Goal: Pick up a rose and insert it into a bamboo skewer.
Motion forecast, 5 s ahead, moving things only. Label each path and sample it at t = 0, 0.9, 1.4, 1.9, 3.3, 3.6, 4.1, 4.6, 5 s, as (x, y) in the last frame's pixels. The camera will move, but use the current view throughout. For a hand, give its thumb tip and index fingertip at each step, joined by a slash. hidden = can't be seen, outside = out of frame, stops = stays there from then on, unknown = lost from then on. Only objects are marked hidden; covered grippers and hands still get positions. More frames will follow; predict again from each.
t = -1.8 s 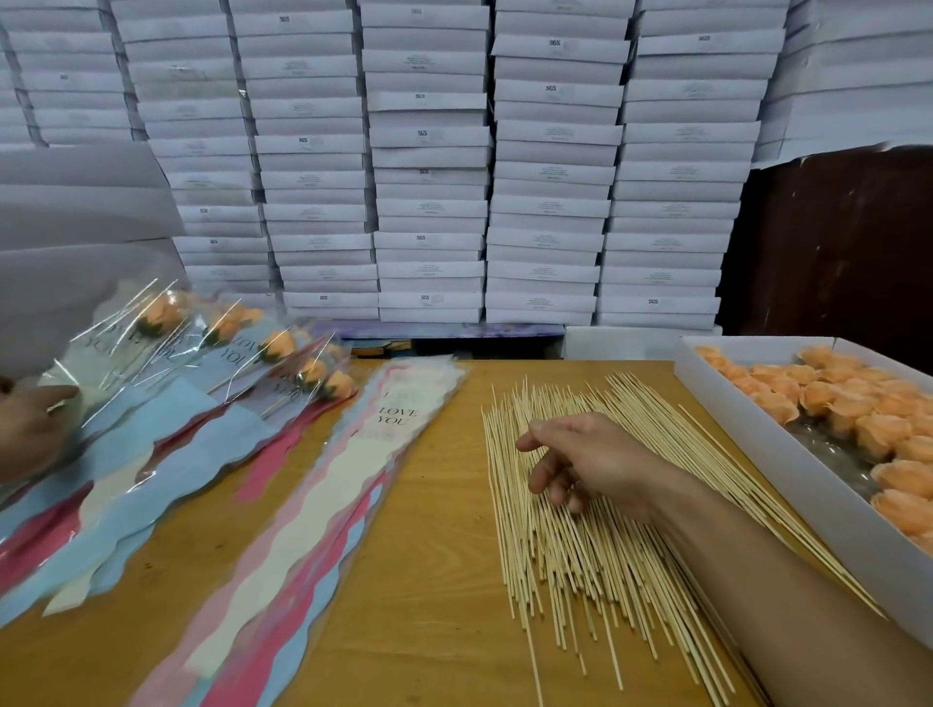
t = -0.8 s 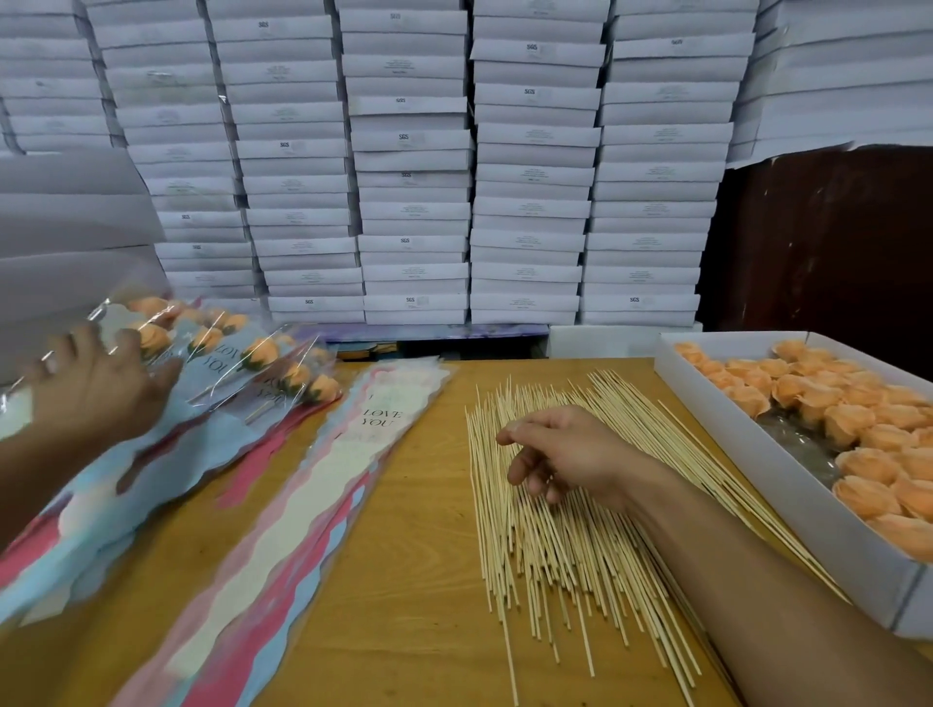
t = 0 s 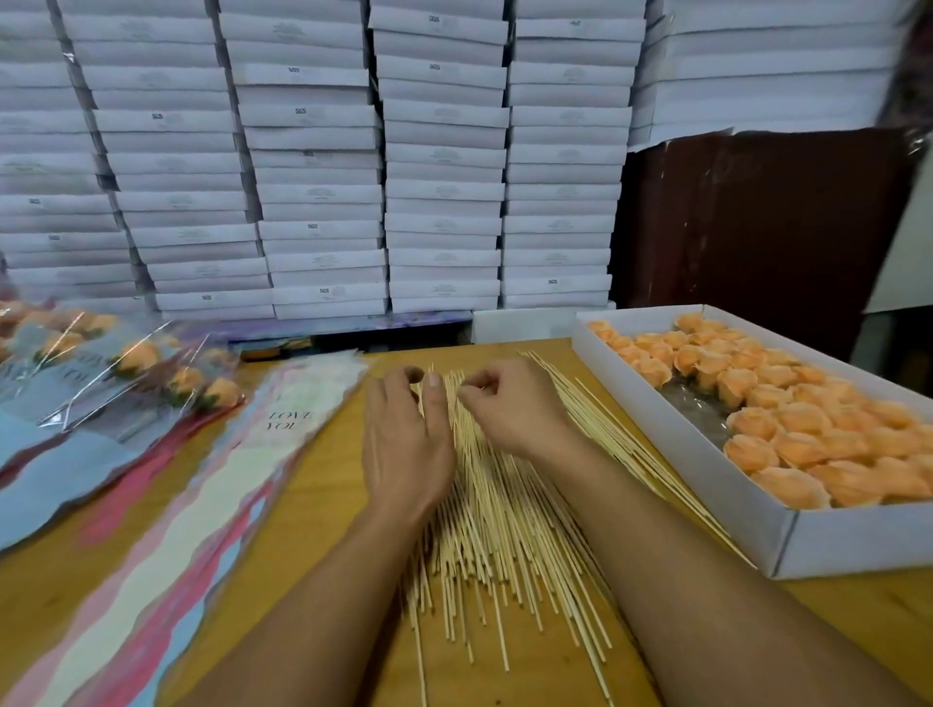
peach rose head: hidden hidden (576, 330) (462, 397) (407, 374) (388, 362) stops
bamboo skewer: hidden hidden hidden hidden (539, 474) (497, 516) (496, 513) stops
left hand: (430, 375)/(422, 375) (451, 380)/(443, 377) (469, 387)/(450, 365) (466, 402)/(458, 383) (405, 372)/(409, 364) (381, 357)/(400, 362) stops
right hand: (460, 385)/(454, 396) (643, 382)/(648, 373) (573, 329)/(576, 296) (449, 365)/(461, 365) (473, 374)/(455, 349) (411, 395)/(391, 363) (403, 403)/(381, 376) (407, 401)/(391, 378) (406, 406)/(392, 377)

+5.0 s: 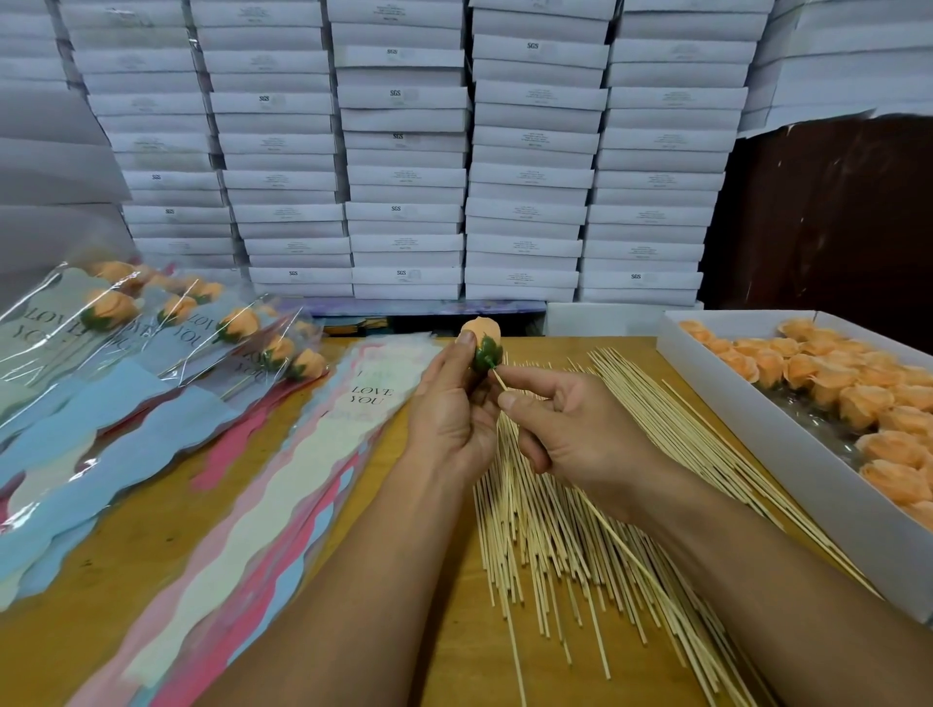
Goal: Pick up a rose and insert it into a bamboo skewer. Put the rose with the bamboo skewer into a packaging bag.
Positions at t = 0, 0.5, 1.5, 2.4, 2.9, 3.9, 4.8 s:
peach rose head: (483, 343) (483, 343) (520, 338) (519, 346) (537, 353) (568, 328) (579, 355)
bamboo skewer: (590, 507) (591, 506) (611, 507) (601, 502) (585, 519) (617, 488) (615, 519)
pale green LOVE YOU bag: (299, 483) (299, 483) (299, 483) (367, 398) (348, 524) (553, 576) (530, 581)
left hand: (478, 340)/(484, 344) (479, 341)/(484, 345) (478, 369)/(480, 384) (363, 406)/(355, 442) (417, 376)/(401, 415) (514, 385)/(486, 375) (493, 407)/(495, 395)
right hand: (502, 392)/(486, 361) (504, 388)/(484, 360) (535, 375)/(514, 372) (536, 383)/(515, 378) (546, 389)/(525, 393) (530, 400)/(566, 392) (521, 418)/(569, 404)

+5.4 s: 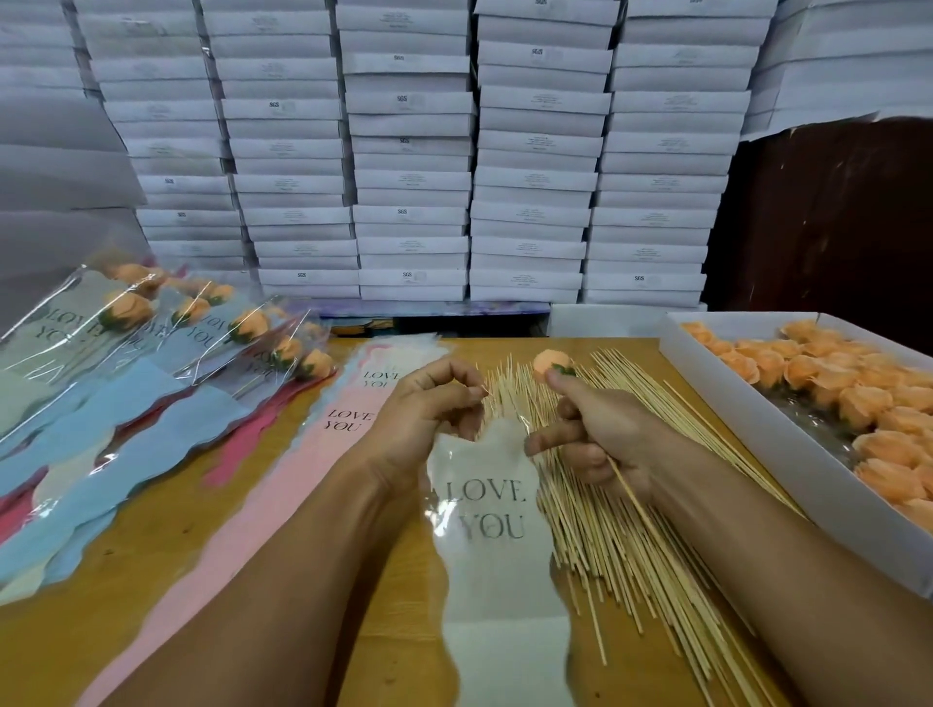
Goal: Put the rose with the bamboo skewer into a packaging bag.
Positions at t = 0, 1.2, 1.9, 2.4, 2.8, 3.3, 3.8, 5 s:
peach rose head: (553, 366) (574, 276) (527, 316) (564, 352) (535, 387) (529, 404) (521, 421) (427, 389)
bamboo skewer: (641, 510) (552, 414) (506, 498) (491, 534) (500, 541) (524, 533) (536, 539) (496, 465)
pale green LOVE YOU bag: (499, 583) (458, 606) (502, 584) (473, 611) (492, 606) (507, 599) (519, 590) (521, 533)
left hand: (482, 399)/(481, 392) (530, 471)/(529, 458) (515, 423)/(519, 414) (527, 442)/(533, 438) (525, 432)/(526, 423) (514, 408)/(511, 397) (507, 398)/(505, 391) (392, 366)/(393, 365)
right hand: (539, 377)/(554, 414) (560, 327)/(548, 320) (501, 381)/(486, 388) (565, 335)/(554, 328) (532, 362)/(507, 369) (520, 362)/(513, 384) (518, 354)/(508, 402) (530, 551)/(529, 556)

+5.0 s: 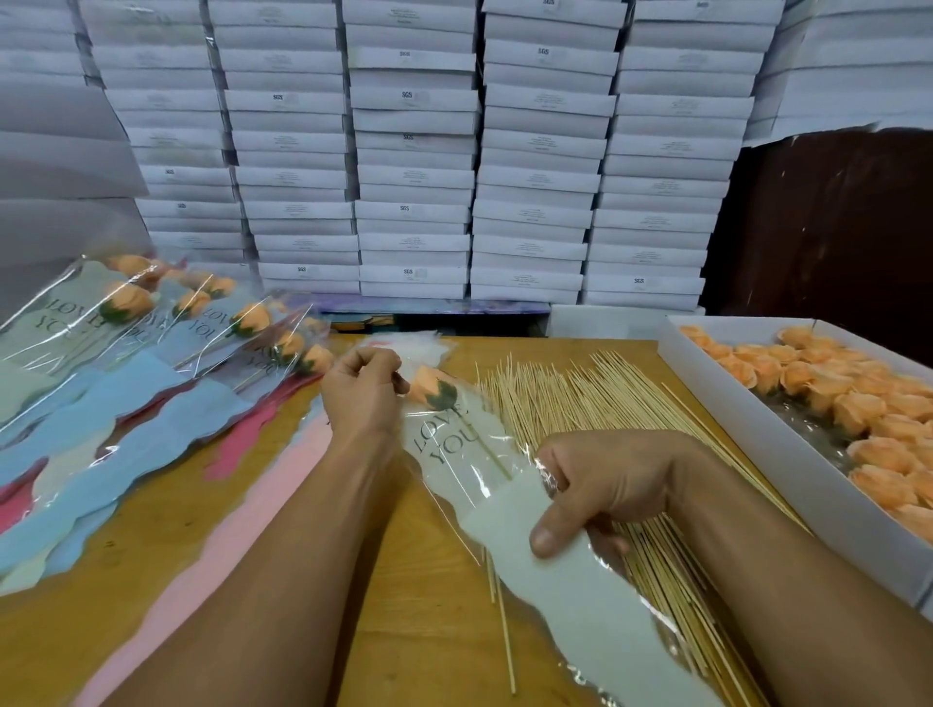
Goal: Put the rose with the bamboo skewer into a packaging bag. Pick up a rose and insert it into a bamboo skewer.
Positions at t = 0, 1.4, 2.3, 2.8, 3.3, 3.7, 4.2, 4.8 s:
peach rose head: (432, 388) (484, 235) hidden hidden (137, 258) stops
pale green LOVE YOU bag: (528, 532) (394, 324) hidden hidden (87, 289) stops
left hand: (395, 363)/(397, 363) (365, 366)/(378, 368) unknown
right hand: (532, 549)/(531, 555) (528, 368)/(510, 397) (516, 392)/(503, 411) (515, 396)/(503, 411) (515, 394)/(503, 408) (519, 394)/(507, 407) (532, 408)/(516, 405) (703, 360)/(715, 373)

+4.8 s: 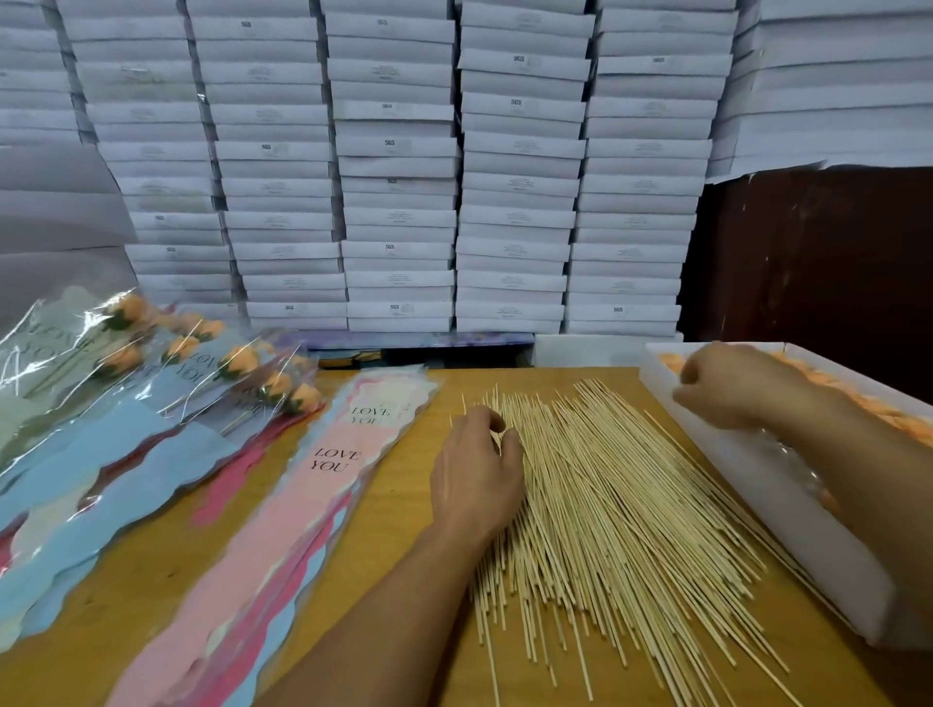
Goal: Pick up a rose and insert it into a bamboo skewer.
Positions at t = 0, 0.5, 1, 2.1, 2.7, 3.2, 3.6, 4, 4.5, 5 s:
peach rose head: hidden hidden hidden (573, 427) (536, 446) (523, 428) (521, 427) (521, 427) (488, 412) (464, 401)
bamboo skewer: hidden hidden hidden hidden hidden hidden hidden (676, 524) (614, 549) (577, 565)
left hand: (511, 421)/(504, 422) (513, 421)/(508, 425) (513, 425)/(509, 434) (570, 452)/(554, 396) (550, 454)/(550, 427) (535, 433)/(512, 398) (533, 430)/(508, 398) (533, 429)/(507, 395) (483, 403)/(469, 391) (456, 394)/(464, 397)
right hand: (677, 388)/(690, 400) (814, 472)/(810, 450) (837, 478)/(830, 465) (561, 431)/(564, 412) (531, 425)/(539, 418) (567, 457)/(583, 471) (572, 464)/(585, 471) (604, 414)/(616, 432) (528, 438)/(532, 448) (497, 446)/(477, 413)

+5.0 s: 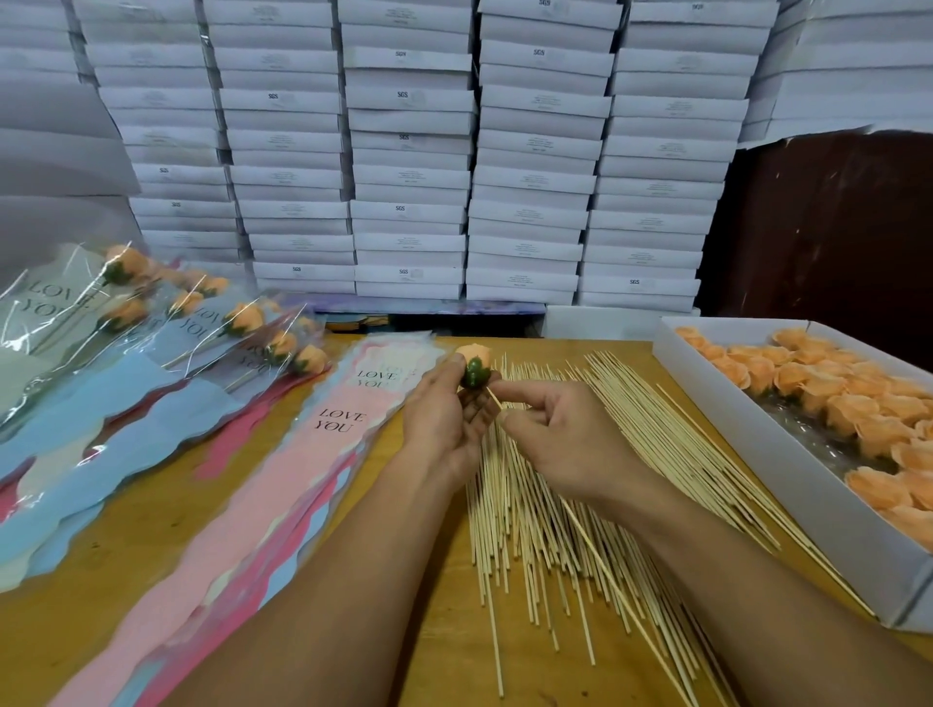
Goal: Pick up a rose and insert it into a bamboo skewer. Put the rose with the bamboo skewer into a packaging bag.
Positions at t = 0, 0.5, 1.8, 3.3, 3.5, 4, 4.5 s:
peach rose head: (472, 366) (482, 360) (492, 359) (478, 367) (479, 369) (512, 365) (556, 346)
bamboo skewer: (583, 534) (569, 529) (568, 538) (583, 524) (582, 525) (585, 523) (619, 524)
pink LOVE YOU bag: (262, 500) (262, 500) (262, 500) (262, 500) (352, 422) (292, 526) (454, 635)
left hand: (464, 358)/(472, 362) (473, 355)/(479, 359) (496, 365)/(481, 357) (398, 371)/(384, 338) (362, 412)/(352, 399) (365, 393)/(360, 419) (523, 461)/(501, 437)
right hand: (506, 412)/(486, 377) (496, 407)/(475, 377) (502, 407)/(491, 385) (506, 407)/(492, 387) (505, 407)/(493, 387) (520, 394)/(505, 420) (521, 412)/(545, 409)

